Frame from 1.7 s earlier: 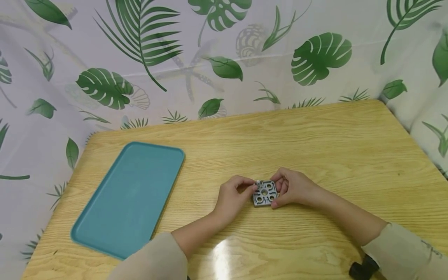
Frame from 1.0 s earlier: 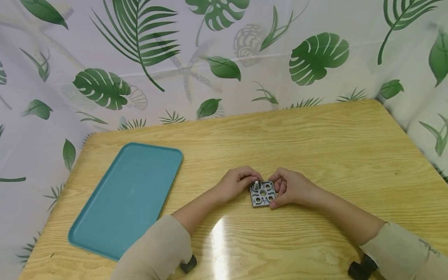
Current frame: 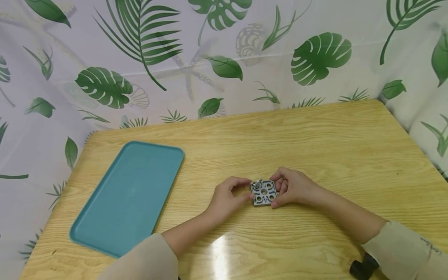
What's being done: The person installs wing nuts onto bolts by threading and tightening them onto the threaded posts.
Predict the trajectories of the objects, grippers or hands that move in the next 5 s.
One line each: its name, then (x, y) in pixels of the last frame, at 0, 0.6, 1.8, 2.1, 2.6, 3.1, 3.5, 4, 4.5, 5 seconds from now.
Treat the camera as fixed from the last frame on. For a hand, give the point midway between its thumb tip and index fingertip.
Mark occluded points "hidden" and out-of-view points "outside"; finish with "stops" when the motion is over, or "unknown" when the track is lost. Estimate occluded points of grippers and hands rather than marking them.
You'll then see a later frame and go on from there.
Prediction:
left hand: (258, 183) (260, 178) (256, 176) (260, 183) (261, 175) (267, 175) (259, 175) (260, 177) (264, 175) (264, 172)

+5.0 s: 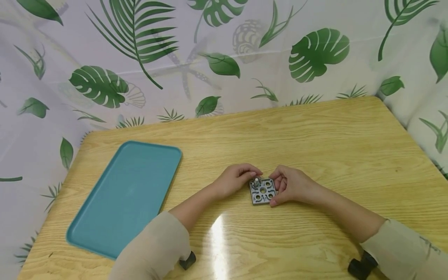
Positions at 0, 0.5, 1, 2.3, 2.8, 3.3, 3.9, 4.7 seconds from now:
left hand: (263, 171) (258, 179) (259, 175) (260, 180) (264, 175) (258, 177) (261, 175) (259, 181)

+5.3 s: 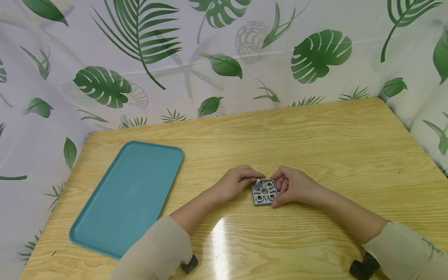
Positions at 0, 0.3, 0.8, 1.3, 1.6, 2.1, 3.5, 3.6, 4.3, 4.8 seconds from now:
left hand: (264, 175) (265, 173) (260, 183) (263, 175) (266, 175) (258, 181) (257, 181) (259, 184) (266, 176) (261, 179)

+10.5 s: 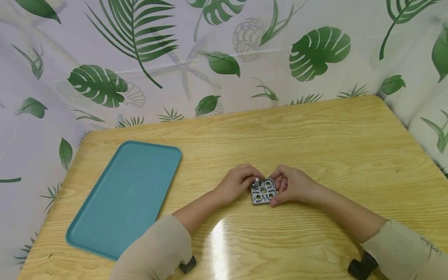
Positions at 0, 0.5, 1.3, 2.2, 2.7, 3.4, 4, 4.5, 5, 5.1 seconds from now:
left hand: (264, 174) (258, 180) (263, 175) (258, 184) (260, 176) (263, 173) (260, 180) (262, 175) (257, 174) (256, 177)

